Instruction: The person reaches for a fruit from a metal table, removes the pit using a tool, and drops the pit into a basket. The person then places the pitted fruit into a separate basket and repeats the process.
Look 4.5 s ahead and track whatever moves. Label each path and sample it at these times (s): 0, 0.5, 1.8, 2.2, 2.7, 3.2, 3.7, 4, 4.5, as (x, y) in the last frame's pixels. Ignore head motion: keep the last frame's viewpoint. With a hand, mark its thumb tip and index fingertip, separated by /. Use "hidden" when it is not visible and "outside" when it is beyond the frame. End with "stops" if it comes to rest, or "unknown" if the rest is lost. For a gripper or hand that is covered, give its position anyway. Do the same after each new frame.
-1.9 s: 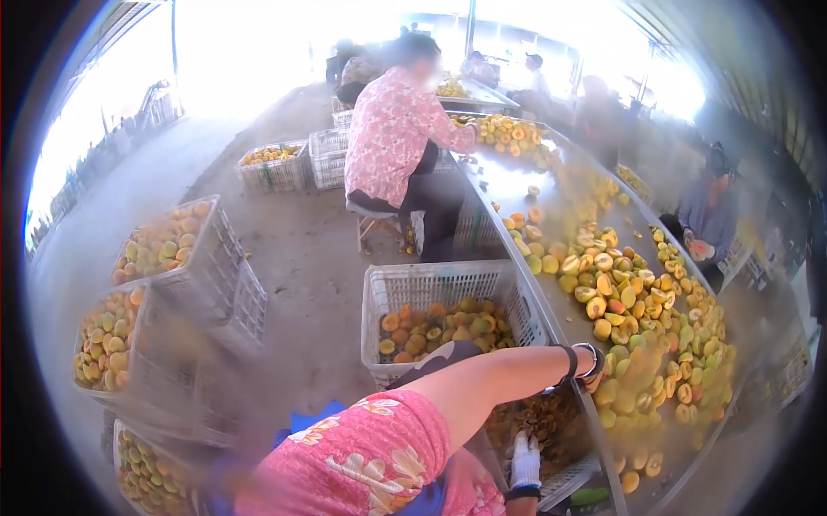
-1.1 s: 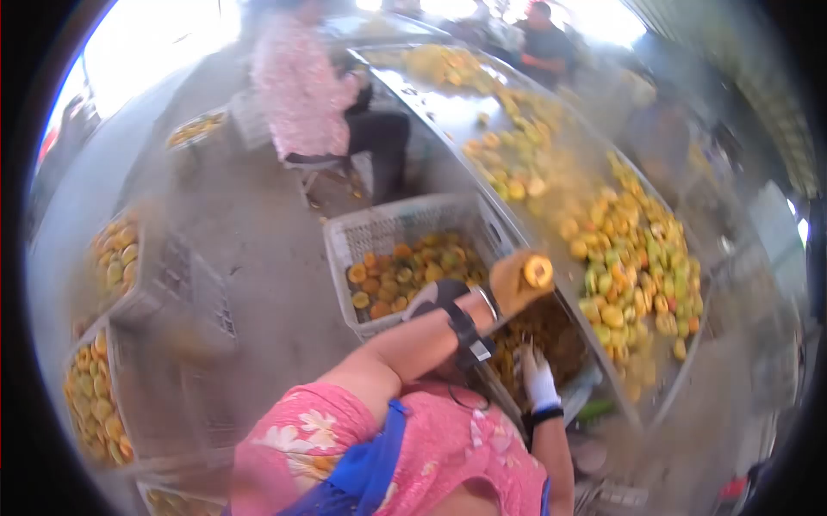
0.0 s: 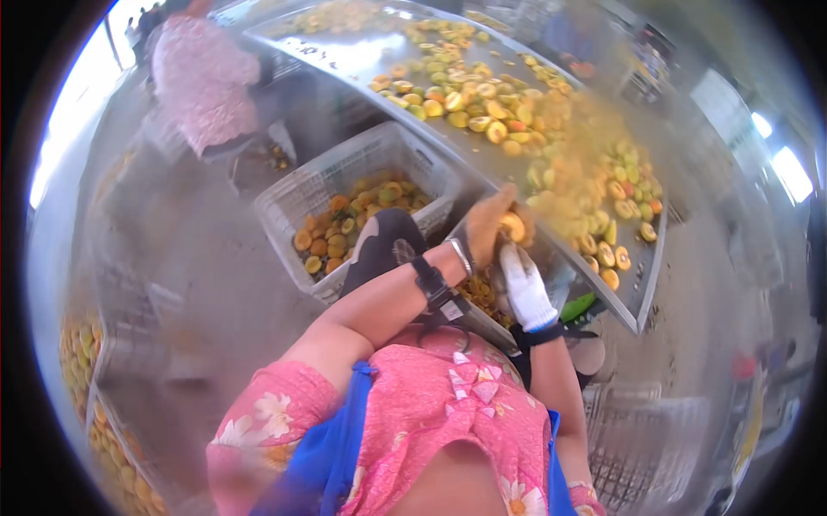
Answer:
metal pitting tool: (507, 240) (505, 242) (538, 242) (555, 234) (555, 232) (547, 239) (542, 241) (537, 245) (537, 233)
yellow-green peach half: hidden hidden (538, 174) (554, 212) (557, 224) (560, 227) (550, 235) (538, 226) hidden
left hand: (515, 193)/(527, 221) (507, 186)/(524, 215) (543, 172)/(545, 167) (552, 189)/(563, 197) (558, 211)/(568, 211) (561, 195)/(566, 223) (560, 201)/(556, 237) (532, 181)/(544, 211) (546, 168)/(533, 157)
right hand: (505, 252)/(495, 252) (515, 250)/(500, 269) (537, 250)/(530, 247) (552, 241)/(546, 235) (556, 241)/(547, 239) (544, 248)/(534, 243) (548, 248)/(534, 261) (544, 252)/(529, 263) (545, 240)/(531, 252)

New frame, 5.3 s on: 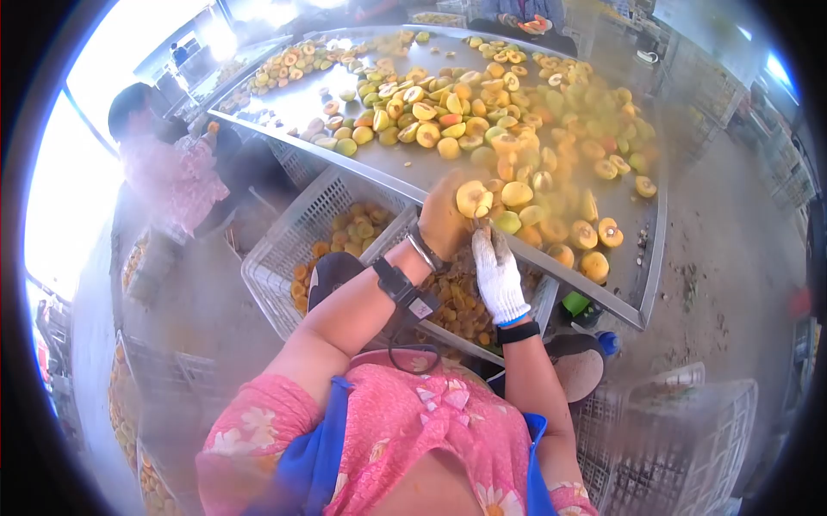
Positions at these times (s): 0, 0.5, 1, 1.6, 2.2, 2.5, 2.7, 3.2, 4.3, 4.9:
metal pitting tool: (483, 226) (480, 228) (470, 244) (454, 254) (472, 249) (489, 233) (501, 233) (493, 229) (473, 245) (443, 256)
yellow peach half: (474, 199) (478, 220) (471, 230) (458, 245) hidden hidden hidden hidden hidden hidden
yellow peach half: hidden hidden hidden hidden hidden hidden hidden (476, 185) (474, 227) (448, 239)
left hand: (468, 183)/(484, 177) (468, 201)/(488, 206) (464, 189)/(483, 220) (463, 205)/(474, 241) (382, 165)/(382, 159) (516, 167)/(496, 154) (524, 166)/(501, 151) (471, 170)/(486, 167) (467, 195)/(487, 208) (437, 201)/(466, 221)
right hand: (479, 235)/(476, 231) (477, 241)/(475, 234) (464, 255)/(457, 248) (463, 260)/(447, 275) (486, 256)/(463, 272) (500, 244)/(475, 257) (511, 241)/(485, 253) (493, 237)/(485, 234) (471, 256)/(460, 252) (455, 260)/(439, 281)

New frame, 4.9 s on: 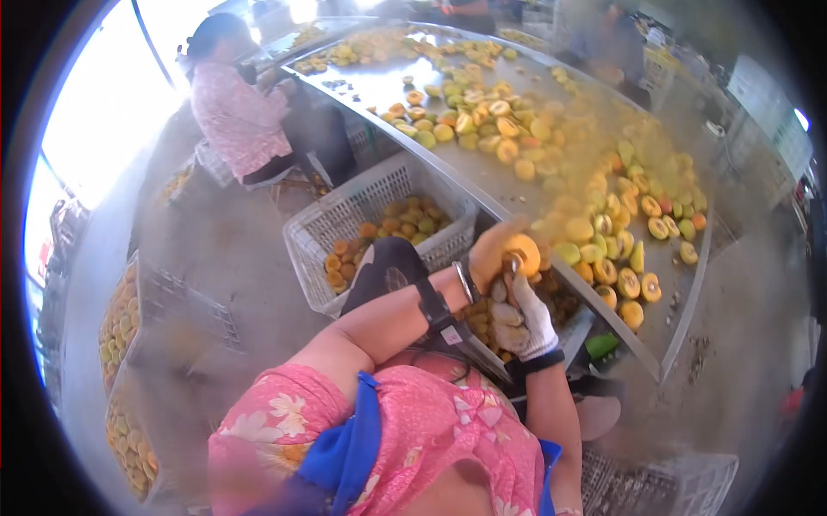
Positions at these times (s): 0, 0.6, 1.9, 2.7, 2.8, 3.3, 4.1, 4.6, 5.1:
metal pitting tool: (513, 268) (492, 306) (524, 235) (523, 263) (518, 266) (501, 271) (499, 276) (506, 274) (532, 261)
yellow peach half: hidden hidden (521, 220) (530, 244) (526, 248) (512, 261) (458, 211) hidden hidden
peach pit: (513, 262) (484, 295) hidden hidden hidden hidden hidden hidden hidden
peach pit: hidden hidden (524, 227) hidden hidden hidden (506, 263) hidden hidden
left hand: (521, 217)/(541, 243) (499, 174)/(501, 161) (529, 220)/(545, 221) (529, 220)/(539, 237) (529, 218)/(539, 242) (526, 233)/(527, 262) (447, 179)/(467, 189) (558, 203)/(561, 178) (552, 202)/(550, 186)
right hand: (523, 276)/(504, 291) (490, 308)/(496, 307) (536, 260)/(531, 251) (519, 268)/(504, 267) (517, 270)/(501, 274) (508, 273)/(493, 294) (513, 281)/(490, 298) (510, 280)/(498, 292) (533, 269)/(513, 278)

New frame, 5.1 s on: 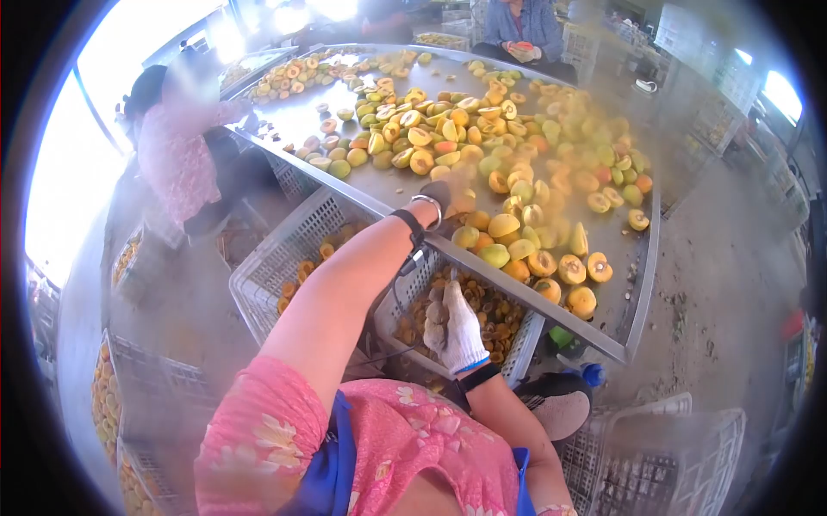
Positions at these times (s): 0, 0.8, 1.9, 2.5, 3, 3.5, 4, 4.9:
metal pitting tool: (452, 275) (453, 266) (441, 270) (429, 281) (424, 293) (413, 302) (447, 281) (463, 272)
yellow peach half: hidden (444, 256) (438, 260) (426, 267) (428, 283) (402, 259) hidden hidden
yellow peach half: (465, 236) (465, 236) (465, 236) (465, 236) (465, 236) (465, 236) (465, 236) (453, 262)
peach pit: hidden (451, 260) (439, 264) (422, 275) (419, 283) (416, 291) hidden hidden
left hand: (471, 204)/(468, 188) (447, 252)/(456, 239) (424, 233)/(446, 239) (422, 231)/(442, 251) (434, 249)/(442, 281) (382, 220)/(406, 237) (475, 241)/(455, 222) (446, 242)/(468, 242)
right hand: (456, 283)/(437, 296) (450, 277)/(448, 272) (437, 282)/(430, 276) (427, 293)/(418, 294) (420, 302)/(411, 301) (427, 303)/(409, 327) (456, 290)/(436, 307) (458, 286)/(458, 278)

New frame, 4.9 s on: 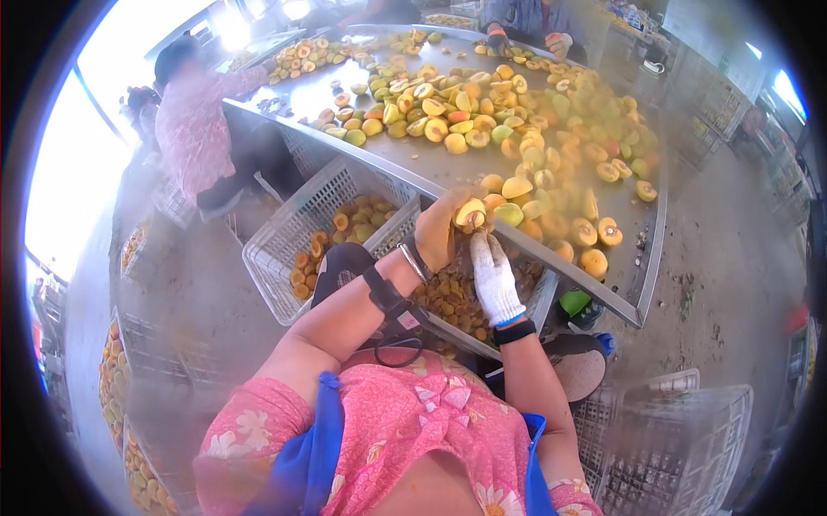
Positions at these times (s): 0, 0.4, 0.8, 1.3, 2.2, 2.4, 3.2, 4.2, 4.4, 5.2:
metal pitting tool: (479, 226) (471, 231) (461, 237) (437, 250) (459, 226) (464, 221) (460, 217) hidden hidden hidden
yellow peach half: (470, 214) (468, 219) (463, 218) (436, 226) hidden hidden hidden hidden hidden hidden
left hand: (464, 194)/(484, 196) (461, 197)/(483, 204) (457, 183)/(474, 217) (432, 182)/(452, 214) (462, 167)/(461, 149) (465, 155)/(463, 148) (448, 189)/(467, 190) (387, 209)/(399, 223) (376, 204)/(388, 218) (361, 201)/(377, 220)
right hand: (476, 238)/(475, 234) (468, 242)/(465, 239) (456, 249)/(453, 242) (448, 254)/(432, 275) (465, 237)/(448, 254) (468, 233)/(455, 248) (461, 235)/(465, 225) (321, 285)/(322, 299) (318, 287)/(319, 302) (325, 288)/(326, 306)

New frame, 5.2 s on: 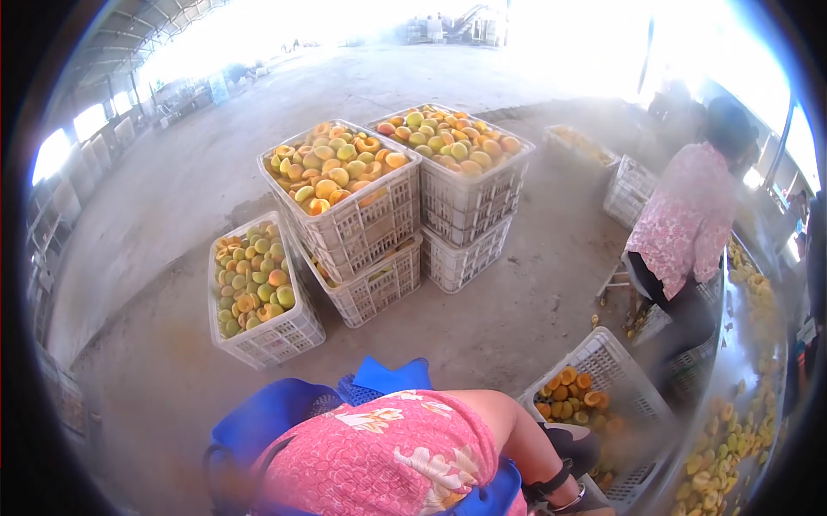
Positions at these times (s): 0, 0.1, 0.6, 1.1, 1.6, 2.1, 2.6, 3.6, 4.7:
left hand: outside outside outside (658, 501)/(657, 501) outside outside outside outside outside/(667, 510)
right hand: (562, 489)/(545, 480) (562, 493)/(545, 483) outside outside outside outside outside outside unknown

